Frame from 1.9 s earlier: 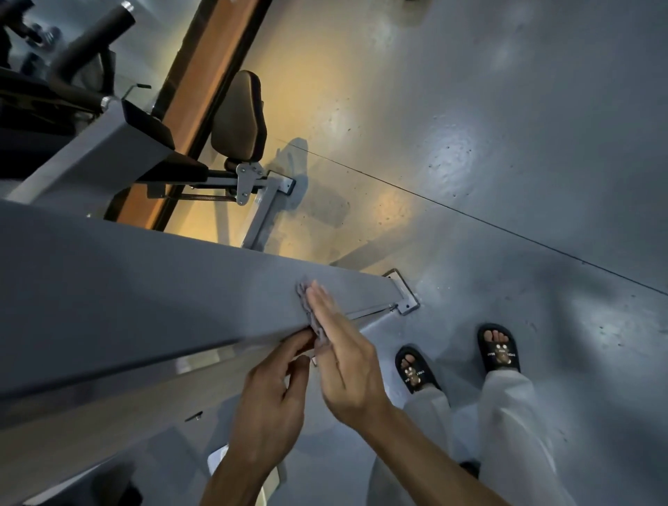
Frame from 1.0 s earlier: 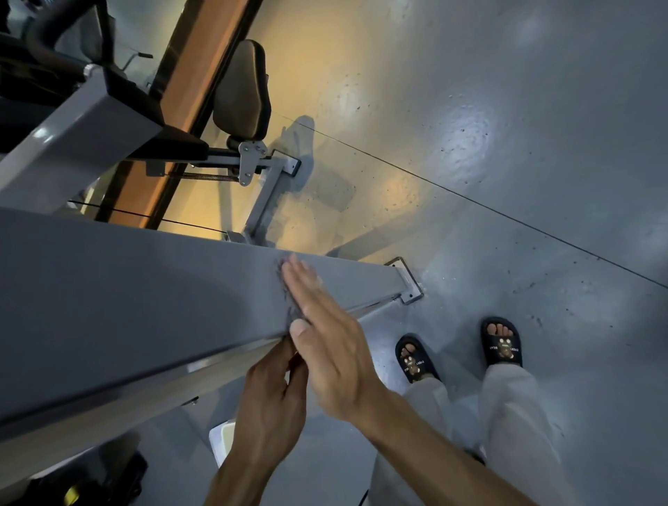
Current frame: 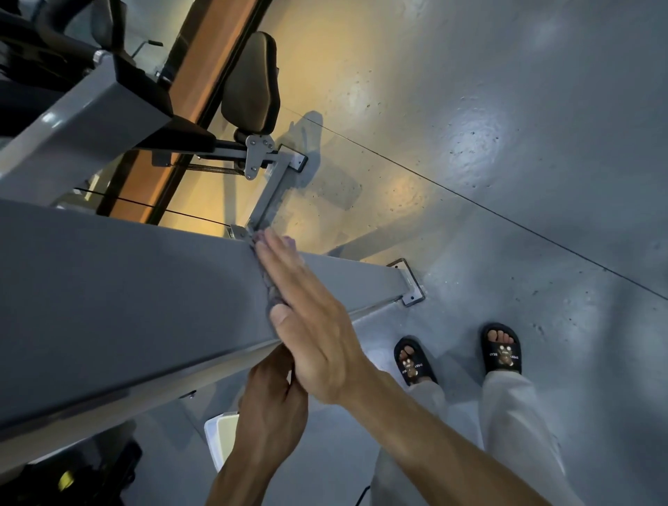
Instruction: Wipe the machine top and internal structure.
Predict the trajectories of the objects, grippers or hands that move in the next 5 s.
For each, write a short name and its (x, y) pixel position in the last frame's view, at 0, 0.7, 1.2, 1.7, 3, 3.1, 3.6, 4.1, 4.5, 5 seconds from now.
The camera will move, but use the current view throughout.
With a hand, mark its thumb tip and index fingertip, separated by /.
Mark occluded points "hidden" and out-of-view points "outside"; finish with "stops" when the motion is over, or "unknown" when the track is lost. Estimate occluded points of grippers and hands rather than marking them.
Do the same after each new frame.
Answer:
small purple-gray cleaning cloth: (266, 280) (343, 269) (342, 267) (352, 268) (351, 298) (355, 294) (356, 314) (292, 325) (226, 354) hidden
left hand: (299, 363)/(315, 366) (311, 349)/(333, 321) (314, 353)/(336, 325) (336, 348)/(351, 320) (309, 358)/(327, 333) (303, 358)/(322, 336) (293, 367)/(304, 343) (243, 388)/(254, 361) (182, 419)/(188, 393) outside
right hand: (279, 297)/(270, 246) (348, 267)/(339, 248) (348, 262)/(332, 252) (359, 272)/(351, 253) (364, 322)/(355, 286) (368, 316)/(359, 281) (354, 321)/(360, 306) (295, 341)/(309, 329) (222, 368)/(244, 352) unknown

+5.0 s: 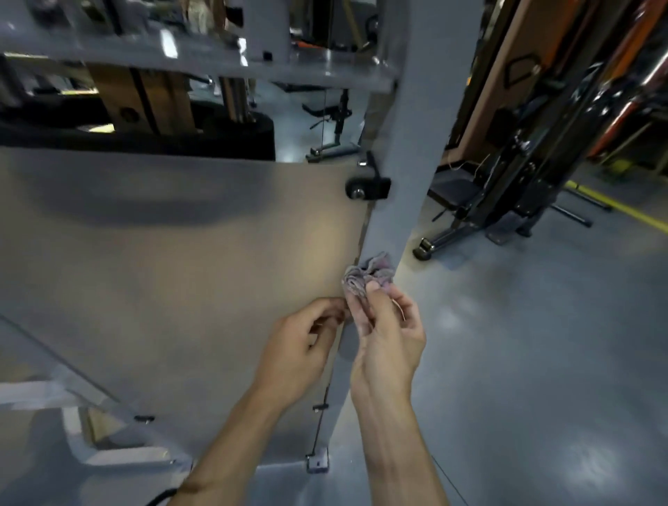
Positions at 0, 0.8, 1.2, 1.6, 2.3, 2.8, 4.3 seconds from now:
small purple-gray cleaning cloth: (368, 275) (377, 286) (389, 253) (380, 326) (377, 373) (354, 379) (355, 401)
left hand: (329, 320)/(349, 309) (331, 282)/(351, 269) (329, 300)/(347, 293) (353, 329)/(373, 321) (361, 371)/(374, 364) (343, 403)/(359, 392) (296, 421)/(310, 412)
right hand: (368, 289)/(380, 292) (375, 279)/(385, 290) (392, 261)/(406, 266) (382, 328)/(384, 323) (373, 374)/(374, 374) (357, 401)/(361, 371) (358, 408)/(357, 392)

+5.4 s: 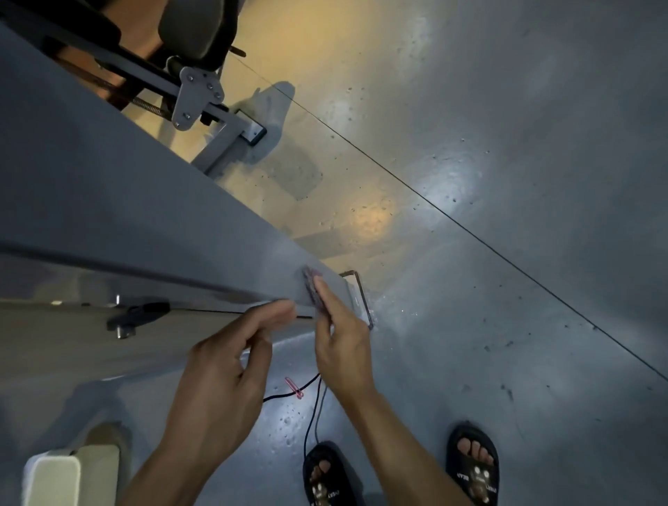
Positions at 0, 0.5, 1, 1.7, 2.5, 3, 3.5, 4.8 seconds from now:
small purple-gray cleaning cloth: (313, 289) (327, 289) (315, 262) hidden hidden hidden hidden hidden
left hand: (267, 333)/(297, 309) (285, 326)/(317, 310) (285, 325)/(319, 303) unknown
right hand: (323, 309)/(319, 274) (339, 312)/(335, 280) (329, 280)/(317, 248) unknown

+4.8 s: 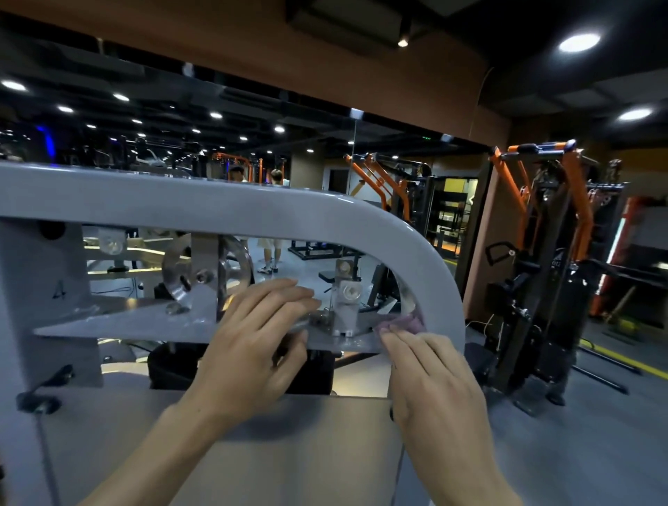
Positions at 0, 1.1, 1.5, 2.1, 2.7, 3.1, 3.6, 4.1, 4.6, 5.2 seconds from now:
small purple-gray cleaning cloth: (400, 327) (380, 310) (374, 315) (386, 338) (387, 288) (395, 297) (402, 314) (365, 340) (363, 347) (332, 361)
left hand: (301, 331)/(314, 308) (299, 334)/(307, 311) (298, 331)/(307, 305) (386, 387)/(401, 346) (404, 300)/(397, 259) (404, 318)/(402, 269) (391, 359)/(390, 293) (334, 378)/(363, 338) (293, 418)/(320, 390) (268, 419)/(297, 398)
right hand: (411, 366)/(387, 331) (369, 359)/(366, 314) (384, 365)/(365, 314) (401, 349)/(393, 330) (426, 300)/(409, 284) (438, 338)/(419, 322) (404, 351)/(411, 312) (366, 353)/(369, 335) (375, 358)/(360, 330) (347, 370)/(343, 346)

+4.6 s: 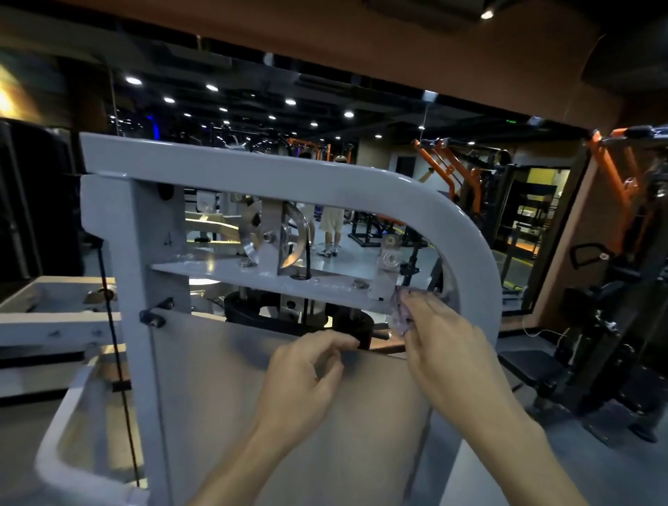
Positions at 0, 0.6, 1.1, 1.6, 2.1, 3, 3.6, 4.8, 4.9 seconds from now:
small purple-gray cleaning cloth: (400, 312) (369, 318) (332, 306) (339, 285) (318, 289) (297, 276) (278, 289) (357, 269) (351, 267)
left hand: (332, 359)/(356, 342) (311, 357)/(337, 345) (275, 343)/(296, 341) (267, 345)/(287, 344) (264, 347)/(286, 346) (264, 346)/(283, 346) (270, 346)/(270, 345) (266, 345)/(286, 351) (266, 344)/(286, 350)
right hand: (409, 322)/(398, 297) (382, 328)/(381, 308) (346, 318)/(342, 294) (356, 302)/(349, 271) (324, 304)/(326, 291) (305, 280)/(299, 285) (283, 302)/(285, 282) (367, 268)/(361, 262) (356, 259)/(360, 262)

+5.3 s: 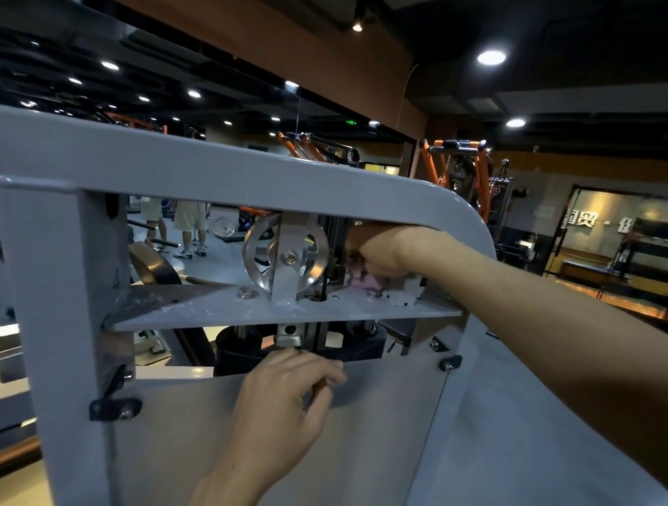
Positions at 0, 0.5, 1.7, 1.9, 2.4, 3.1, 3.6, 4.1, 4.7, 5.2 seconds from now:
small purple-gray cleaning cloth: (364, 275) (353, 273) (416, 298) (427, 302) (423, 311) (361, 324) (324, 312) (316, 316) (355, 274) hidden
right hand: (365, 265)/(365, 261) (373, 271)/(359, 265) (423, 290)/(421, 299) (434, 304)/(431, 313) (438, 316)/(427, 316) (385, 342)/(367, 299) (330, 324)/(320, 304) (323, 324)/(311, 313) (380, 289)/(357, 274) (329, 278)/(310, 283)

